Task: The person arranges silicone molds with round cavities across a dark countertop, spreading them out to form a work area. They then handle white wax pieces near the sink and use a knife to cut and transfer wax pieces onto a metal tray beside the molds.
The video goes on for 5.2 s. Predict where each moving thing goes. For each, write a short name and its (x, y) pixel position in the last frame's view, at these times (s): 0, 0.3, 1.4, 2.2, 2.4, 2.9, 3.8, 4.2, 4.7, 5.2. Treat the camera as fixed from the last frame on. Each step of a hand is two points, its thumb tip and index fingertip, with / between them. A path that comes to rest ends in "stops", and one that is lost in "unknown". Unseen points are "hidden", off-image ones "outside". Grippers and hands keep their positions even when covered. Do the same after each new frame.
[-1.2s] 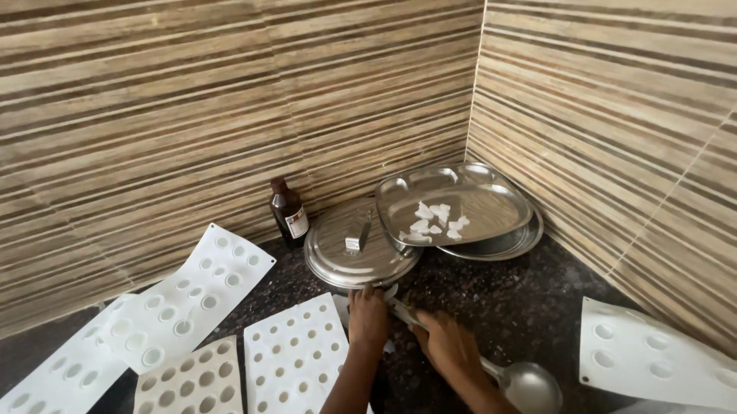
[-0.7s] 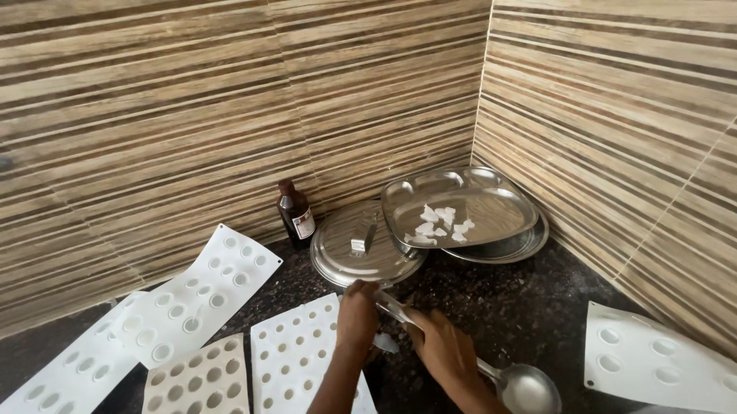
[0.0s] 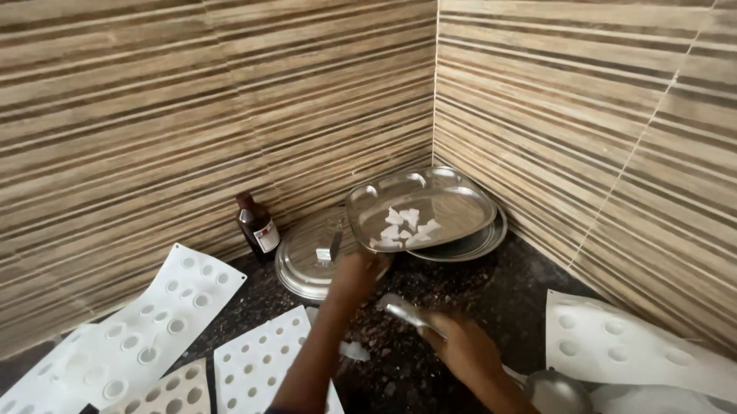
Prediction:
steel ladle: (489, 362) (500, 377) (445, 396) (436, 383) (464, 384) (490, 385) (504, 389) (499, 391) (496, 365) (416, 339)
long white wax piece: (313, 314) (313, 314) (313, 314) (325, 312) (341, 308) (426, 242) (461, 307) (457, 228) (405, 240) (405, 240)
small white wax piece: (415, 246) (428, 232) (428, 232) (428, 232) (428, 232) (428, 232) (428, 232) hidden hidden hidden
left hand: (383, 267)/(382, 266) (356, 347)/(365, 334) (343, 348)/(359, 332) (359, 337)/(372, 319) (385, 347)/(398, 317) (402, 212)/(418, 201) (437, 308)/(439, 293) (432, 250)/(428, 235) (381, 270)/(385, 260) (309, 400)/(365, 397)
right hand: (423, 330)/(423, 315) (420, 370)/(415, 359) (376, 376)/(377, 357) (364, 345)/(372, 337) (390, 344)/(397, 333) (432, 343)/(437, 327) (461, 362)/(460, 343) (461, 371)/(459, 352) (452, 350)/(448, 317) (393, 374)/(359, 371)

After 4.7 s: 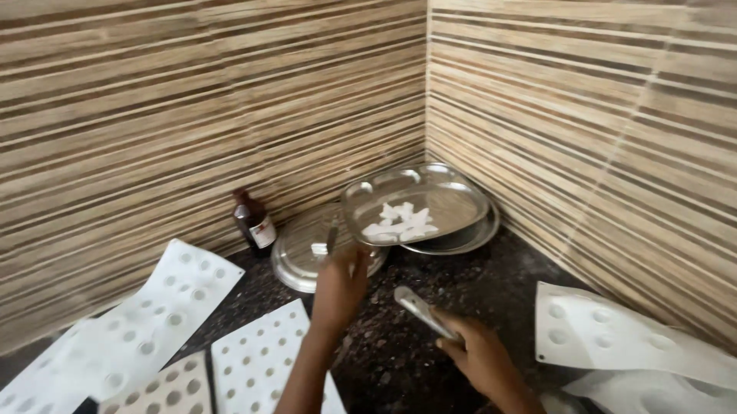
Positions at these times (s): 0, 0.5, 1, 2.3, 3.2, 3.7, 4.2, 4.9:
steel ladle: (478, 353) (397, 327) (222, 383) outside outside stops
left hand: (365, 260)/(369, 251) (290, 386)/(346, 384) outside outside unknown
right hand: (435, 339)/(432, 308) (374, 361)/(340, 359) outside outside outside unknown

